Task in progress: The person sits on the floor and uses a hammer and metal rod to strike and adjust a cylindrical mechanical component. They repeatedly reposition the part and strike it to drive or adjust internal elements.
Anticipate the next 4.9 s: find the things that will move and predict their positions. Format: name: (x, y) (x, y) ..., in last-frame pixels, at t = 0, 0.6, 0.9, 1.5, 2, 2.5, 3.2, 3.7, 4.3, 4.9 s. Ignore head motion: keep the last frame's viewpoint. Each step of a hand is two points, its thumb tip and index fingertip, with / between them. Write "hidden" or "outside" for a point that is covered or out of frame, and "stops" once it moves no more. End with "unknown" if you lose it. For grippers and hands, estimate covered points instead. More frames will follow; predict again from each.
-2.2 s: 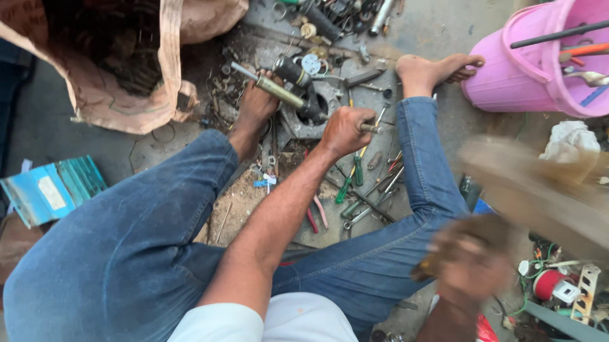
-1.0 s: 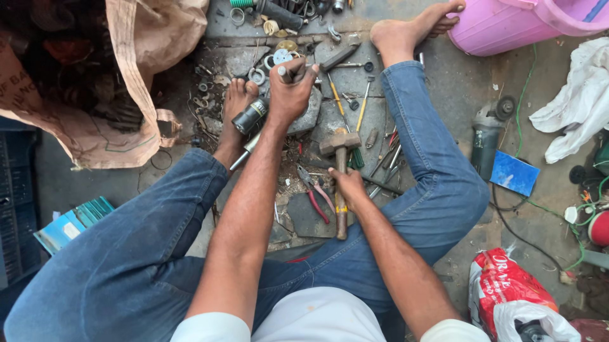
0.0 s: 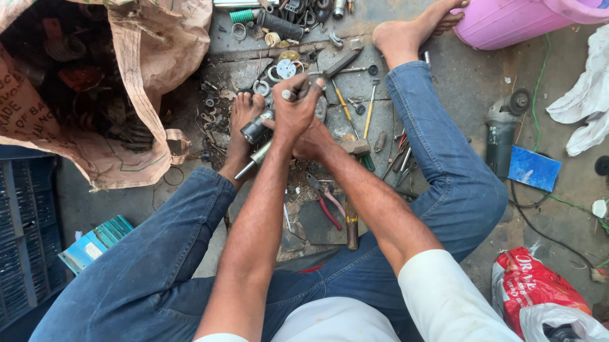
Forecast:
steel punch rod: (289, 96) (314, 94) (320, 96) (313, 94) (269, 77) (290, 84) (324, 104) (325, 92) (306, 80) (303, 92)
twin-cylinder mechanical component: (261, 139) (269, 136) (265, 127) (264, 105) (290, 115) (301, 107) (299, 103) (260, 92) (262, 88) (264, 88)
left hand: (320, 79)/(306, 100) (339, 78)/(325, 94) (342, 76)/(323, 92) (337, 73)/(322, 92) (305, 51)/(299, 74) (331, 60)/(311, 82) (360, 86)/(330, 104) (356, 79)/(329, 91) (339, 76)/(317, 90) (341, 82)/(320, 98)
right hand: (277, 133)/(266, 119) (269, 133)/(249, 115) (278, 138)/(257, 100) (272, 124)/(279, 85) (286, 126)/(306, 97) (295, 121)/(309, 99) (304, 116)/(320, 94) (307, 113)/(323, 94) (308, 115)/(329, 90) (314, 112)/(332, 88)

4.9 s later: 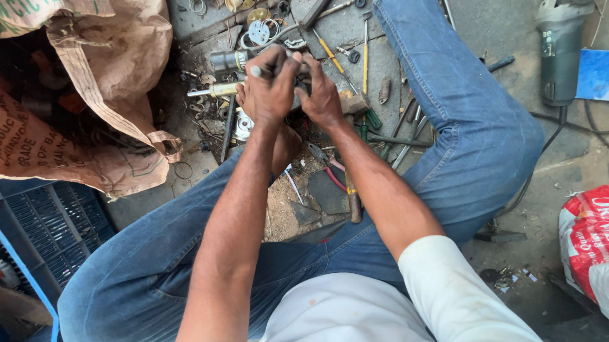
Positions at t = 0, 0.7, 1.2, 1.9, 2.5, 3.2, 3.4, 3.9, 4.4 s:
sledge hammer with wooden handle: (349, 127) (346, 138) (346, 173) (346, 108) (361, 157) (385, 154) (384, 150) (382, 157) (329, 143)
steel punch rod: (260, 73) (279, 91) (299, 91) (301, 79) (284, 76) (282, 87) (305, 108) (299, 105) (300, 101)
left hand: (298, 49)/(281, 74) (288, 70)/(289, 71) (305, 74)/(310, 78) (313, 74)/(314, 66) (301, 63)/(304, 68) (305, 70)/(295, 90) (333, 95)/(317, 103) (328, 88)/(317, 99) (331, 94)/(319, 84)
right hand: (296, 87)/(305, 55) (333, 142)/(338, 145) (346, 195)/(350, 182) (351, 159)/(355, 146) (358, 205)/(365, 165) (392, 176)/(385, 169) (393, 174)/(385, 167) (388, 184)/(385, 174) (338, 167)/(344, 154)

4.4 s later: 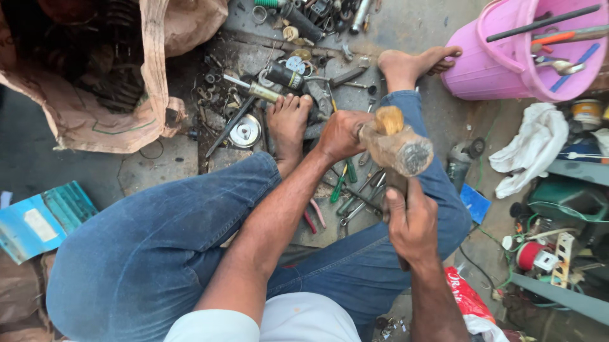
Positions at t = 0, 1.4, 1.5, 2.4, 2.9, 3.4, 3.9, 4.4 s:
sledge hammer with wooden handle: (398, 171) (466, 189) (468, 188) (432, 154) (422, 162) (430, 155) (440, 148) (517, 170)
steel punch rod: (348, 130) (360, 123) (358, 123) (356, 117) (361, 125) (360, 113) (371, 111) (362, 118)
left hand: (377, 138)/(373, 126) (385, 131)/(381, 123) (381, 131)/(380, 123) (387, 121)/(380, 115) (387, 123)/(386, 115) (387, 121)/(385, 116) (398, 119)/(398, 114) (388, 122)/(383, 118)
right hand: (394, 191)/(393, 183) (463, 208)/(441, 204) (464, 207)/(442, 203) (429, 172)/(417, 175) (426, 180)/(414, 184) (435, 177)/(421, 187) (439, 181)/(434, 180) (520, 207)/(490, 190)

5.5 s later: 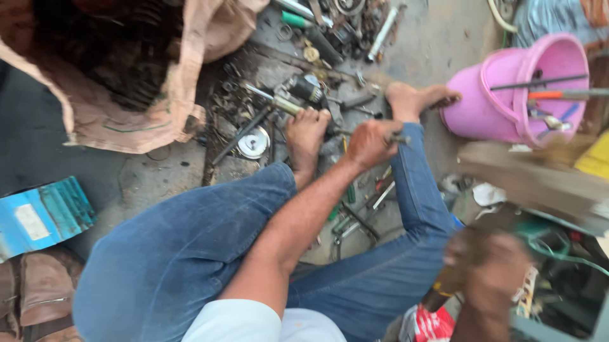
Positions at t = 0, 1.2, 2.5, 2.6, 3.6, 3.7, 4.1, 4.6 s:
sledge hammer with wooden handle: (514, 209) (409, 199) (327, 196) (327, 196) (327, 196) (327, 196) (327, 196) (316, 193)
steel punch rod: (376, 136) (369, 123) (385, 184) (374, 162) (385, 142) (382, 140) (388, 139) (379, 132)
left hand: (399, 141)/(398, 135) (379, 126)/(382, 121) (344, 131)/(344, 122) (345, 138)/(347, 118) (343, 123)/(349, 115) (349, 130)/(360, 119) (385, 143)/(396, 114) (396, 142)/(383, 136)
right hand: (441, 206)/(430, 213) (405, 210)/(387, 210) (387, 192)/(392, 190) (392, 180)/(401, 181) (388, 142)/(402, 143) (381, 143)/(397, 140) (382, 144)/(408, 125) (300, 207)/(311, 208)

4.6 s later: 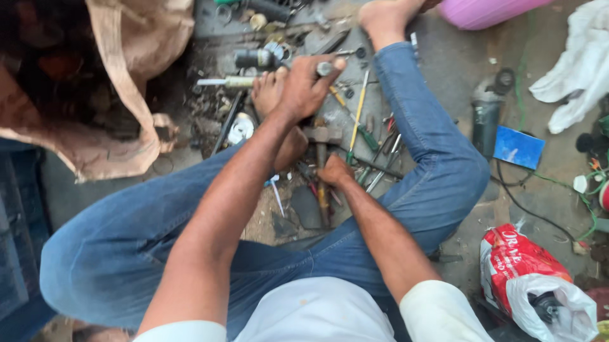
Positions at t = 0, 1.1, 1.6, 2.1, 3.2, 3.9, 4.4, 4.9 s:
sledge hammer with wooden handle: (322, 157) (376, 94) (367, 105) (381, 98) (368, 84) (391, 105) (392, 102) (377, 107)
steel punch rod: (322, 69) (313, 52) (319, 70) hidden hidden (320, 53) (318, 62) (309, 58)
left hand: (342, 71)/(332, 70) (333, 58)/(326, 61) (345, 86)/(343, 77) (344, 75)/(336, 73) (340, 71)/(334, 61) (334, 61)/(323, 62) (331, 73)/(330, 65) (322, 61)/(317, 64)
right hand: (315, 176)/(329, 172) (364, 127)/(385, 88) (362, 138)/(378, 91) (365, 134)/(381, 87) (366, 126)/(380, 83) (386, 140)/(394, 94) (387, 142)/(396, 96) (380, 140)/(388, 119)

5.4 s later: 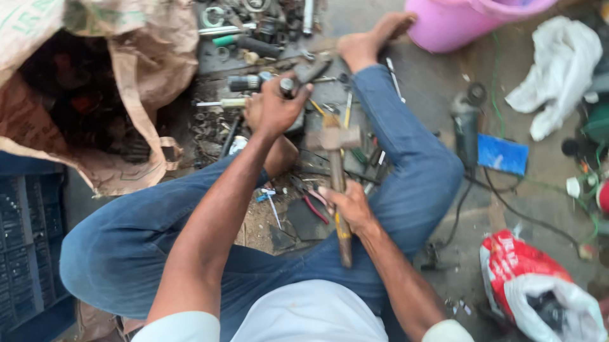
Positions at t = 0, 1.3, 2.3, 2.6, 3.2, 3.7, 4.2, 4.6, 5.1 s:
sledge hammer with wooden handle: (337, 169) (345, 157) (345, 144) (347, 145) (375, 144) (360, 134) (354, 151) (399, 159) (332, 134)
steel punch rod: (286, 86) (232, 114) (207, 176) (207, 176) (207, 176) hidden hidden hidden hidden
twin-cylinder mechanical component: (244, 93) (244, 93) (234, 129) (237, 129) (230, 95) (231, 102) (235, 96) (241, 86) (259, 117)
left hand: (313, 94)/(300, 99) (236, 125)/(233, 119) (236, 136)/(246, 127) (229, 141)/(244, 136) (216, 138)/(198, 124) (231, 140)/(211, 140) (235, 132)/(217, 130) (245, 120)/(229, 119) (264, 134)/(248, 127)
right hand: (322, 195)/(326, 199) (336, 168)/(354, 144) (341, 156)/(361, 134) (342, 157)/(362, 135) (351, 161)/(375, 142) (353, 149)/(378, 132) (341, 159)/(360, 144) (364, 170)/(381, 161) (330, 153)/(347, 134)

